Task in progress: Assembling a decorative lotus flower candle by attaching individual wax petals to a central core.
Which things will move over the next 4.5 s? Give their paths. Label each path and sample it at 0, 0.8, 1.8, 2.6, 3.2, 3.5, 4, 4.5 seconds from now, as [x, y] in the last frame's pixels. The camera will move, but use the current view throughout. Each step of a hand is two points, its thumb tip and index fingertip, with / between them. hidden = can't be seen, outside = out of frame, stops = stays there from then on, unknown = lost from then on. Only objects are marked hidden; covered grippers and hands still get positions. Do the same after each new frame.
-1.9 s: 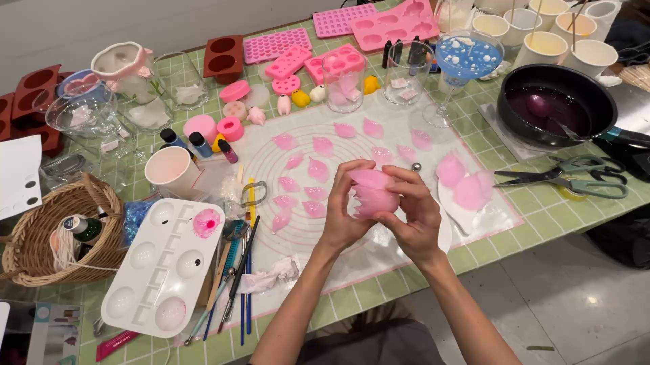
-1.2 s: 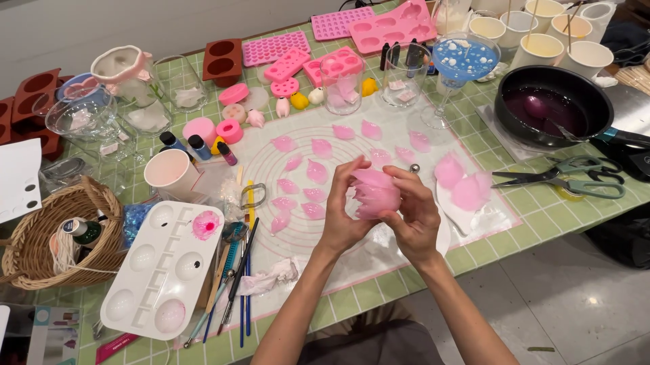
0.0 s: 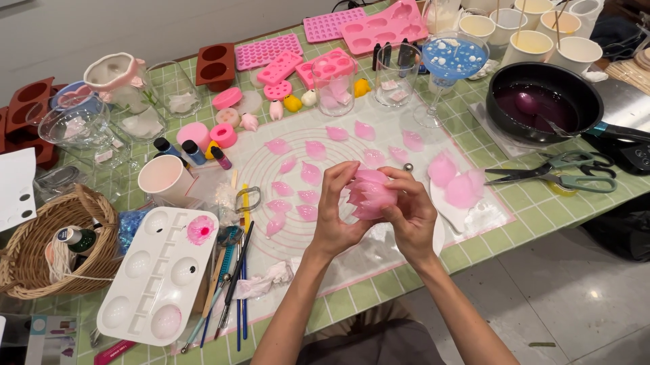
pink wax lotus flower with yellow core: [372, 195] [371, 195] [421, 212] [495, 212] [509, 210] [509, 208] [519, 205] [468, 253]
small pink wax petal: hidden hidden hidden [511, 101] [490, 118] [488, 118] [510, 117] [488, 232]
left hand: [387, 215]/[356, 167] [386, 214]/[355, 167] [395, 210]/[408, 192] [512, 94]/[509, 92] [484, 111]/[487, 111] [483, 109]/[487, 110] [506, 115]/[507, 114] [469, 227]/[481, 220]
right hand: [384, 205]/[388, 185] [379, 208]/[390, 186] [427, 229]/[434, 186] [498, 229]/[521, 189] [512, 226]/[535, 188] [511, 224]/[536, 186] [514, 221]/[548, 181] [472, 276]/[496, 215]

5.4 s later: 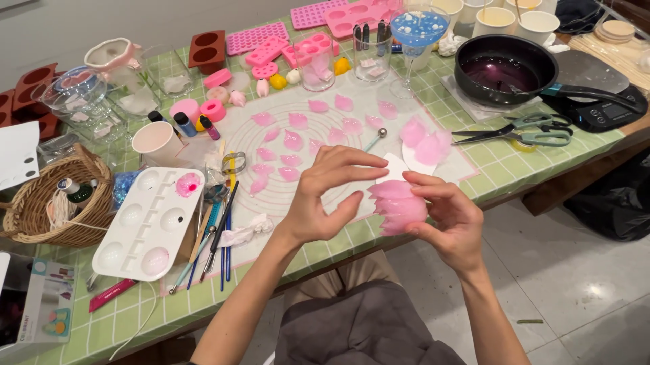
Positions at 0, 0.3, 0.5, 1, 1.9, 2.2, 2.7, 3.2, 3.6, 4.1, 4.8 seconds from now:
pink wax lotus flower with yellow core: [399, 207] [402, 206] [397, 200] [389, 194] [382, 184] [380, 188] [393, 179] [387, 182] [387, 181] [389, 185] [398, 188]
left hand: [365, 198]/[381, 178] [401, 200]/[407, 182] [395, 187]/[402, 174] [375, 159]/[383, 156] [373, 162]/[385, 143] [374, 166]/[386, 160] [378, 143]/[385, 141] [388, 151]/[387, 152] [386, 151]/[387, 150] [387, 156]/[390, 153] [382, 190]/[399, 151]
right hand: [405, 227]/[414, 191] [407, 223]/[418, 190] [401, 216]/[420, 169] [396, 206]/[406, 177] [397, 189]/[403, 163] [402, 189]/[397, 172] [418, 176]/[384, 159] [416, 173]/[382, 163] [417, 173]/[383, 161] [423, 175]/[388, 162] [422, 195]/[424, 158]

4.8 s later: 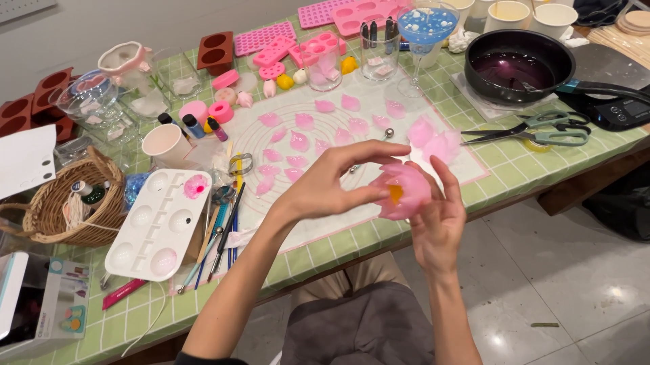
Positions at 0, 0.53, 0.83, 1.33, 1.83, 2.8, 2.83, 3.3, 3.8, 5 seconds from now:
pink wax lotus flower with yellow core: [402, 191] [401, 211] [402, 220] [400, 216] [398, 218] [385, 194] [385, 194] [383, 191] stops
left hand: [385, 193]/[403, 154] [376, 208]/[402, 186] [378, 215]/[401, 194] [379, 212]/[400, 188] [376, 212]/[398, 190] [365, 190]/[387, 168] [365, 190]/[387, 168] [362, 187]/[385, 165] stops
right hand: [427, 198]/[431, 159] [402, 240]/[418, 191] [405, 251]/[419, 201] [403, 244]/[422, 195] [402, 246]/[417, 196] [390, 215]/[405, 186] [390, 215]/[404, 186] [385, 210]/[410, 173] [387, 211]/[409, 173] [390, 209]/[400, 181]

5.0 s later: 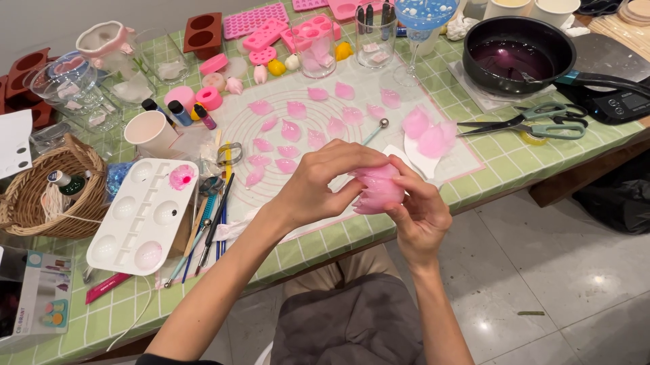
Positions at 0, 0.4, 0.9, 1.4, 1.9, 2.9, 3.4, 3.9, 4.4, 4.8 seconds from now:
pink wax lotus flower with yellow core: [379, 188] [377, 188] [373, 186] [393, 171] [383, 177] [423, 137] [422, 148] [441, 162] [442, 179] [456, 200]
left hand: [360, 183]/[381, 160] [359, 182]/[380, 161] [357, 181]/[377, 160] [360, 158]/[364, 132] [372, 142]/[377, 137] [308, 126]/[317, 124] [266, 133]/[265, 128] [279, 171]/[277, 157] [285, 184]/[283, 166] [280, 187]/[276, 171]
right hand: [388, 206]/[398, 178] [386, 203]/[401, 175] [384, 200]/[402, 172] [422, 164]/[384, 154] [408, 167]/[371, 162] [444, 143]/[426, 119] [442, 149]/[417, 129] [460, 164]/[433, 145] [469, 178]/[435, 157] [484, 191]/[443, 168]

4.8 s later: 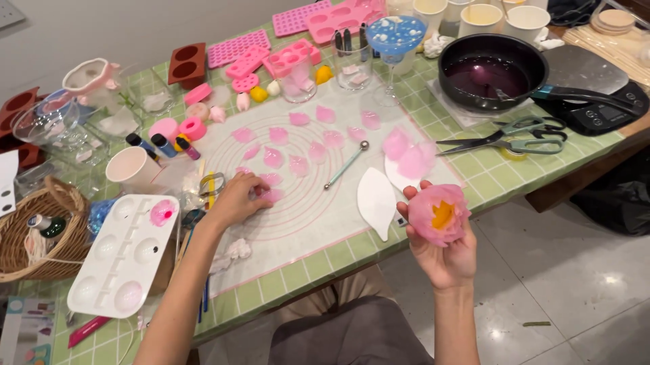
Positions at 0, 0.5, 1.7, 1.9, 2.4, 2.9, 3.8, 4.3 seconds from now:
pink wax lotus flower with yellow core: [439, 214] [475, 208] [535, 194] [534, 191] [529, 187] [527, 185] [465, 225] [456, 223]
small pink wax petal: [271, 196] [269, 197] [461, 69] [466, 69] [477, 68] [473, 62] hidden hidden
left hand: [269, 206]/[265, 191] [269, 208]/[268, 187] [440, 82]/[446, 68] [440, 78]/[448, 70] [443, 78]/[454, 72] [451, 78]/[459, 62] [441, 192]/[452, 178] [428, 202]/[436, 189]
right hand: [465, 204]/[425, 183] [495, 209]/[461, 185] [565, 189]/[526, 167] [563, 186]/[526, 166] [557, 182]/[520, 162] [556, 181]/[520, 158] [489, 208]/[463, 189] [483, 210]/[454, 191]

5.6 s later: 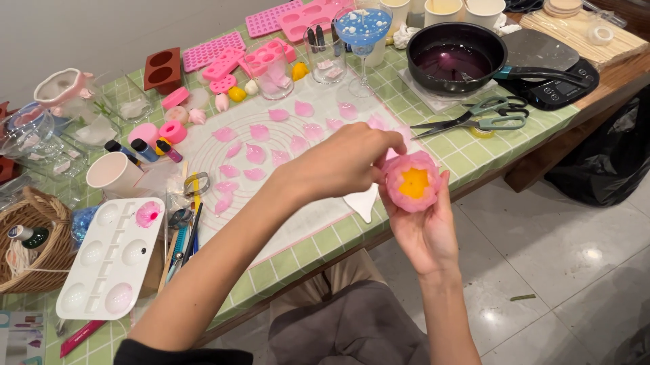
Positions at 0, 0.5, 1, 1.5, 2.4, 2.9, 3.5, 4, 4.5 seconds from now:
pink wax lotus flower with yellow core: [412, 181] [407, 162] [408, 161] [413, 165] [351, 150] [373, 158] [384, 164] [389, 172] [389, 176]
left hand: [378, 176]/[397, 157] [380, 154]/[386, 133] [371, 156]/[377, 135] [386, 191]/[368, 145] [352, 183]/[304, 125] [371, 190]/[328, 126] [379, 200]/[338, 136] [370, 193]/[338, 140] [370, 169]/[361, 141]
right hand: [450, 173]/[410, 155] [448, 158]/[409, 137] [453, 158]/[410, 138] [456, 166]/[416, 142] [384, 143]/[341, 133] [405, 147]/[362, 138] [418, 155]/[374, 143] [431, 163]/[387, 152] [430, 165]/[386, 155]

